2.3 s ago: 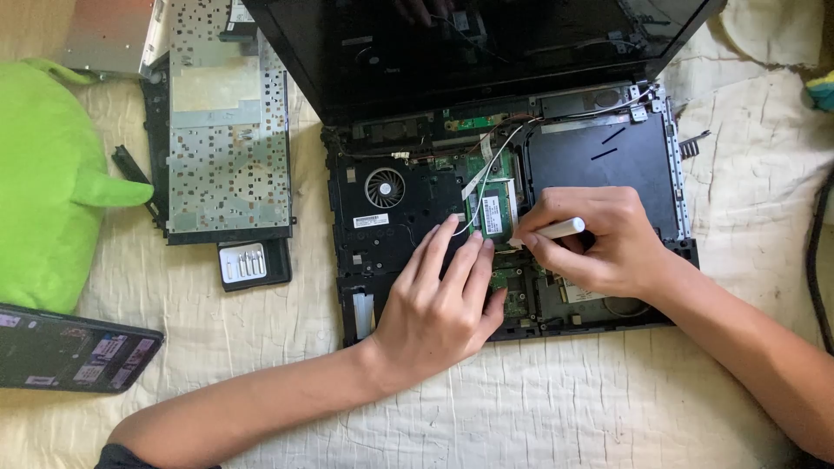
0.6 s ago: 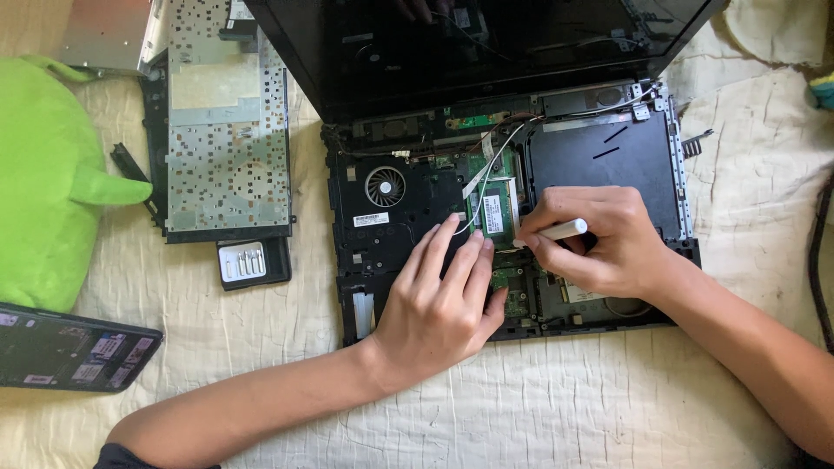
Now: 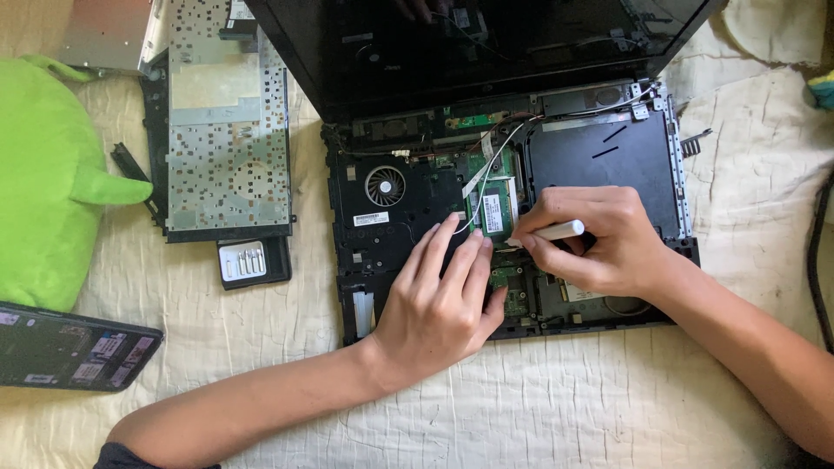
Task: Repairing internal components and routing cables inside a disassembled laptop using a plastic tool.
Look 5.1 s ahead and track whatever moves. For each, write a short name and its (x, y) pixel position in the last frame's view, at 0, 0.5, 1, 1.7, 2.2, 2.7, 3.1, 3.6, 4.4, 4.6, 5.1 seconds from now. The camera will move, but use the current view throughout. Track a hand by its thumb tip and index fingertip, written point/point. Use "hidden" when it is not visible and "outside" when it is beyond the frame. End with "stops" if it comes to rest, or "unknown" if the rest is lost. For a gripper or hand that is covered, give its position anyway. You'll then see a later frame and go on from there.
white plastic pry tool: (545, 234) (539, 240) (540, 239) (555, 205) (552, 200) stops
right hand: (517, 231)/(514, 244) (512, 239)/(507, 246) (512, 239)/(508, 248) (529, 196)/(523, 211) (527, 190)/(523, 200) stops

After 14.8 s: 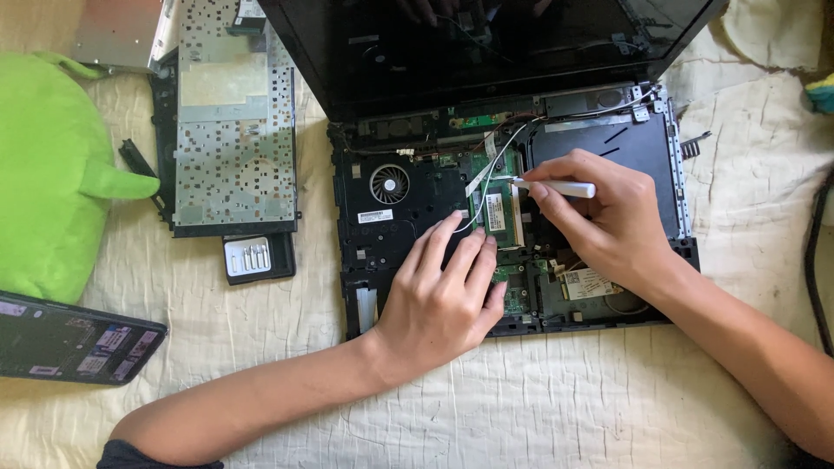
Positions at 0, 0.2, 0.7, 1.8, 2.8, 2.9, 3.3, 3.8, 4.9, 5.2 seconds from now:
right hand: (535, 179)/(529, 180) (532, 181)/(528, 181) (536, 179)/(546, 176) (547, 180)/(541, 165) (554, 173)/(540, 166) (553, 172)/(538, 170) (551, 179)/(537, 141) (548, 177)/(536, 155) (557, 170)/(534, 167) (544, 176)/(536, 167)

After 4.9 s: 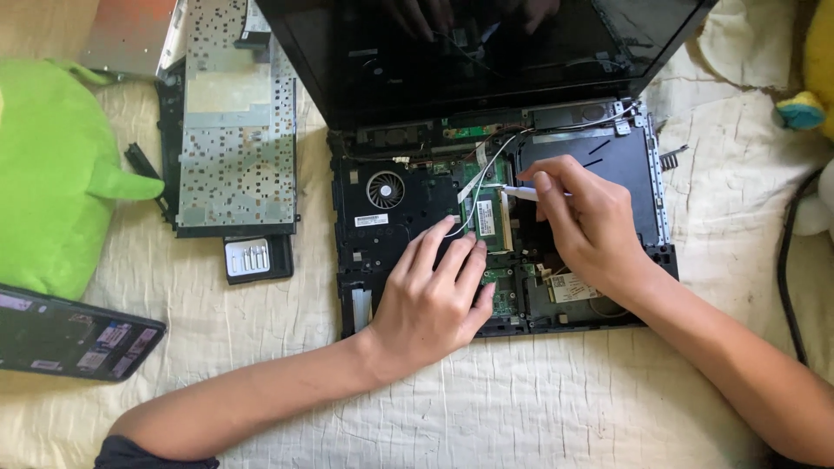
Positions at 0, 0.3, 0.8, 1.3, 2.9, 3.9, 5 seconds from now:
right hand: (544, 180)/(523, 176) (532, 185)/(524, 177) (528, 187)/(523, 175) (523, 187)/(517, 180) (507, 200)/(501, 198) (507, 201)/(502, 201) (506, 203)/(503, 204)

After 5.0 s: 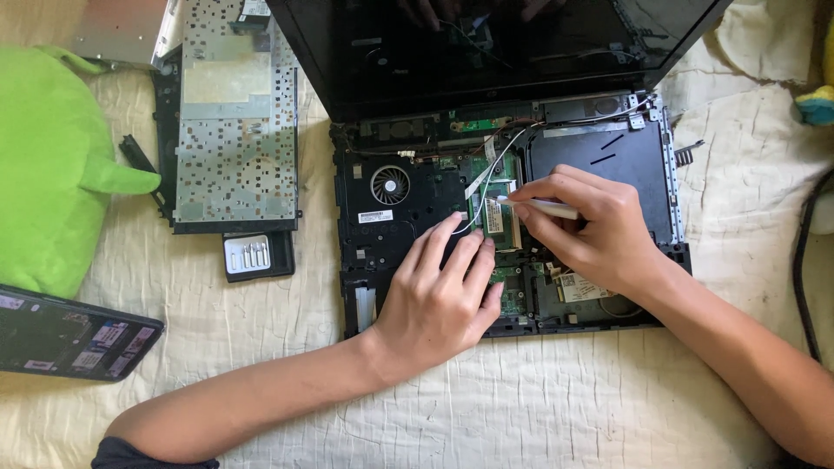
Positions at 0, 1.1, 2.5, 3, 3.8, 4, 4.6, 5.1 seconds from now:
white plastic pry tool: (538, 206) (545, 218) (546, 230) stops
right hand: (515, 200)/(512, 201) (520, 205)/(518, 210) (513, 226)/(521, 229) (515, 226)/(522, 230) (517, 229)/(527, 232) (516, 233)/(524, 235) (510, 229)/(518, 224) (515, 227)/(525, 226)

